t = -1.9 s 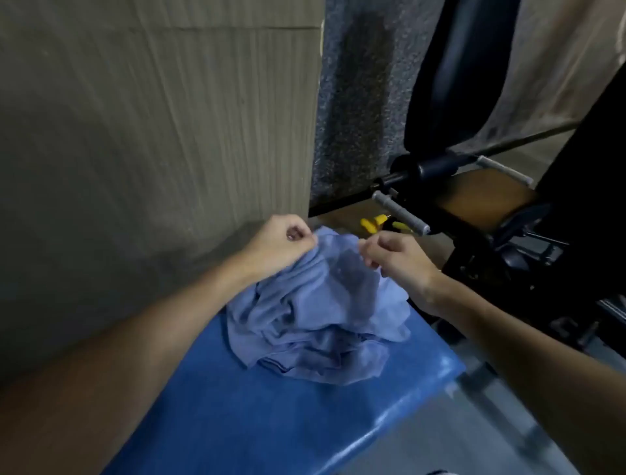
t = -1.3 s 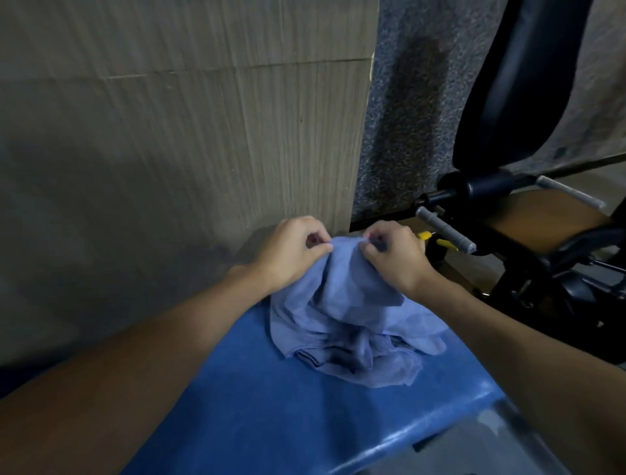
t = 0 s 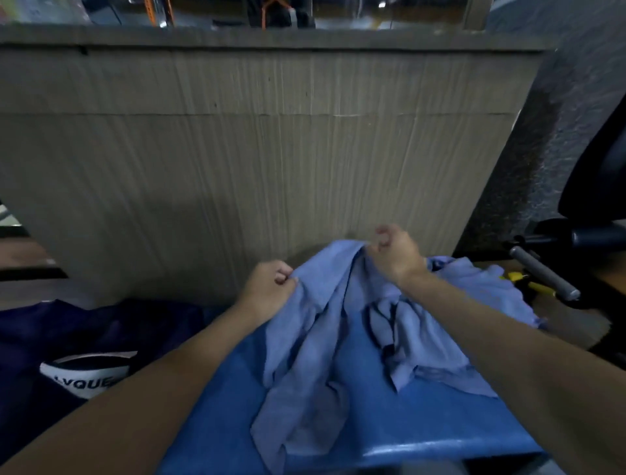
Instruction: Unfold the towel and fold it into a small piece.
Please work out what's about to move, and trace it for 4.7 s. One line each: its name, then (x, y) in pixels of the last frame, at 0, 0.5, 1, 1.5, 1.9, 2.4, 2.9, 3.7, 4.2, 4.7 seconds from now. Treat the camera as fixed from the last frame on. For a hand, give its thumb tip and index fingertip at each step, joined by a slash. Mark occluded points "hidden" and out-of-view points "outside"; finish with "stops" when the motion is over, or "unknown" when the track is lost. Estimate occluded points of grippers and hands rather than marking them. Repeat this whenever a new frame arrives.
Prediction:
blue towel: (315, 333) (309, 361) (299, 354) (297, 357) (294, 360) (305, 351) (303, 297) (294, 307) (294, 311) (300, 301)
left hand: (292, 277)/(295, 282) (283, 349)/(260, 356) (272, 315)/(267, 328) (264, 314)/(260, 327) (259, 341)/(254, 352) (255, 296)/(255, 303) (212, 212)/(206, 238) (203, 243)/(204, 233) (202, 224)/(196, 229) (193, 222)/(181, 215)
right hand: (367, 245)/(370, 237) (338, 362)/(348, 367) (314, 347)/(318, 351) (315, 362)/(317, 369) (313, 357)/(311, 362) (334, 317)/(338, 317) (409, 238)/(402, 239) (403, 257)/(397, 242) (408, 251)/(406, 242) (408, 237)/(414, 245)

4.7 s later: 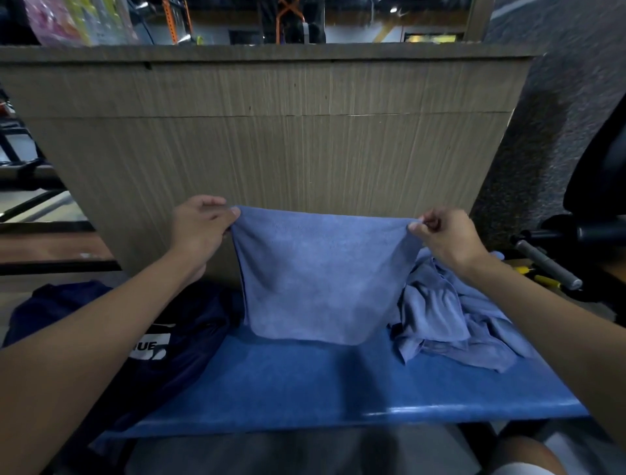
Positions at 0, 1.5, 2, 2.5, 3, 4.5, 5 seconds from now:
blue towel: (321, 272) (317, 369) (318, 376) (319, 373) (319, 369) (346, 294) (341, 289)
left hand: (235, 206)/(225, 200) (269, 319)/(274, 316) (277, 330)/(271, 324) (273, 325)/(275, 322) (265, 316)/(267, 319) (256, 243)/(259, 236) (257, 235)/(260, 237)
right hand: (412, 220)/(417, 227) (358, 315)/(357, 321) (359, 314)/(360, 318) (371, 325)/(374, 326) (364, 312)/(371, 327) (441, 229)/(445, 234) (437, 236)/(434, 233)

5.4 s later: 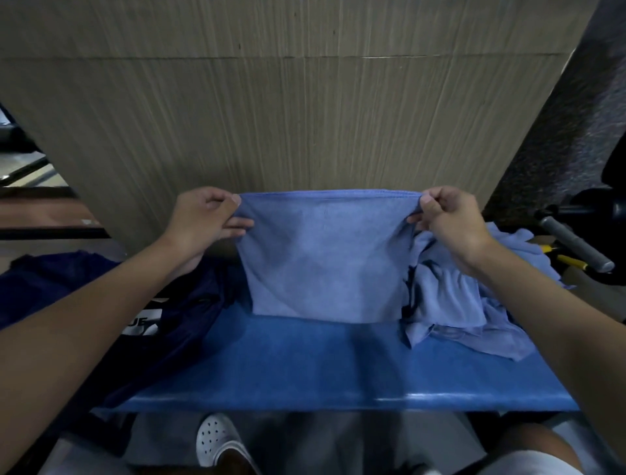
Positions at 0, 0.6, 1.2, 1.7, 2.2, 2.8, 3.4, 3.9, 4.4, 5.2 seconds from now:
blue towel: (328, 255) (321, 348) (318, 335) (316, 331) (316, 330) (320, 325) (325, 328) (328, 343) (328, 344) (325, 331)
left hand: (238, 195)/(240, 204) (236, 350)/(235, 354) (252, 305)/(246, 310) (255, 294)/(253, 302) (297, 327)/(302, 309) (293, 323)/(295, 302) (309, 316)/(304, 302) (317, 323)/(317, 298) (301, 293)/(281, 287) (294, 289)/(297, 279)
right hand: (424, 196)/(418, 203) (413, 356)/(416, 372) (390, 304)/(387, 310) (378, 291)/(376, 296) (334, 323)/(335, 306) (345, 319)/(347, 295) (354, 321)/(357, 286) (331, 322)/(333, 293) (328, 297)/(344, 285) (333, 287)/(334, 284)

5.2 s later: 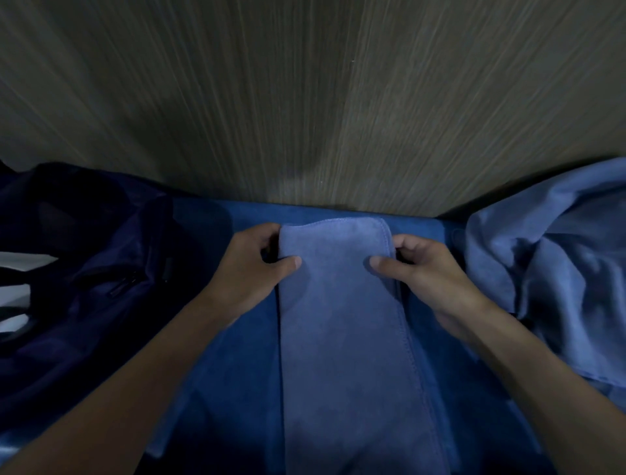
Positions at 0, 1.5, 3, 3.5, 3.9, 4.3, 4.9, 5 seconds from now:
blue towel: (348, 343) (359, 390) (352, 342) (363, 369) (360, 372) (316, 307) (259, 211) (257, 209)
left hand: (297, 258)/(302, 241) (315, 321)/(296, 294) (317, 310)/(312, 268) (336, 373)/(331, 350) (337, 402)/(354, 342) (290, 320)/(299, 274) (277, 262)/(268, 211) (276, 259)/(267, 209)
right hand: (370, 262)/(371, 256) (386, 310)/(384, 287) (382, 308)/(381, 273) (391, 379)/(394, 348) (384, 403)/(372, 332) (337, 333)/(339, 277) (297, 236)/(316, 200) (295, 232)/(310, 200)

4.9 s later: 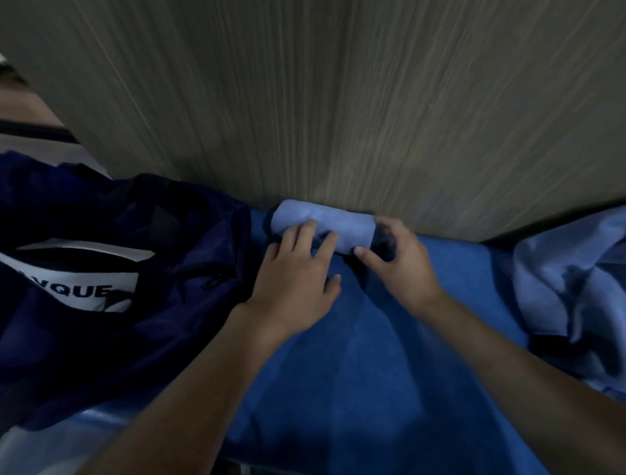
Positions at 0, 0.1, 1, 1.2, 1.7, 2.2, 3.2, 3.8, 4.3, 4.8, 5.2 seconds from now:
blue towel: (324, 224) (321, 222) (297, 217) stops
blue towel: hidden hidden hidden outside outside outside (425, 406) (438, 411) (471, 400) outside outside
left hand: (339, 271)/(332, 225) (338, 268)/(331, 223) (483, 251)/(466, 222) outside/(599, 230) outside outside (331, 338)/(330, 315) (346, 318)/(318, 347) (327, 223)/(302, 269) outside/(324, 64) outside/(356, 59)
right hand: (354, 250)/(372, 218) (352, 245)/(365, 218) (521, 250)/(527, 230) outside outside outside (515, 346)/(515, 336) (556, 339)/(550, 321) outside outside outside

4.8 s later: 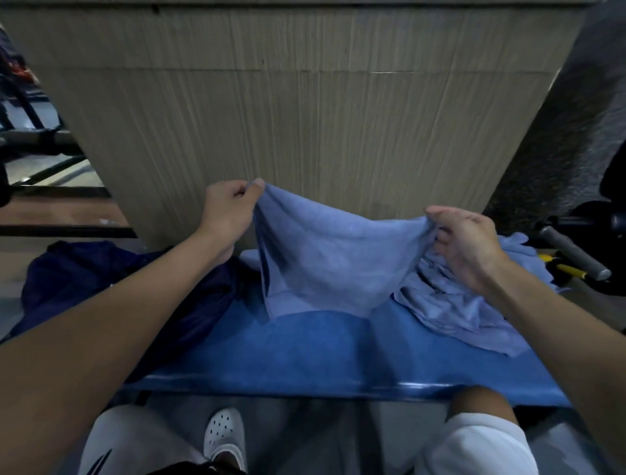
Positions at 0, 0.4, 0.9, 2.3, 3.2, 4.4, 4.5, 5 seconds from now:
blue towel: (335, 260) (330, 273) (330, 268) (333, 326) (335, 355) stops
left hand: (259, 178)/(259, 204) (259, 190)/(265, 203) (262, 200)/(268, 197) (259, 330)/(264, 324) (291, 314)/(284, 309) (285, 319)/(276, 323) (290, 317)/(279, 322) (286, 312)/(276, 314)
right hand: (428, 217)/(423, 211) (427, 234)/(417, 224) (421, 236)/(415, 227) (408, 329)/(418, 337) (385, 308)/(384, 305) (379, 318)/(380, 324) (379, 317)/(380, 321) (375, 315)/(372, 322)

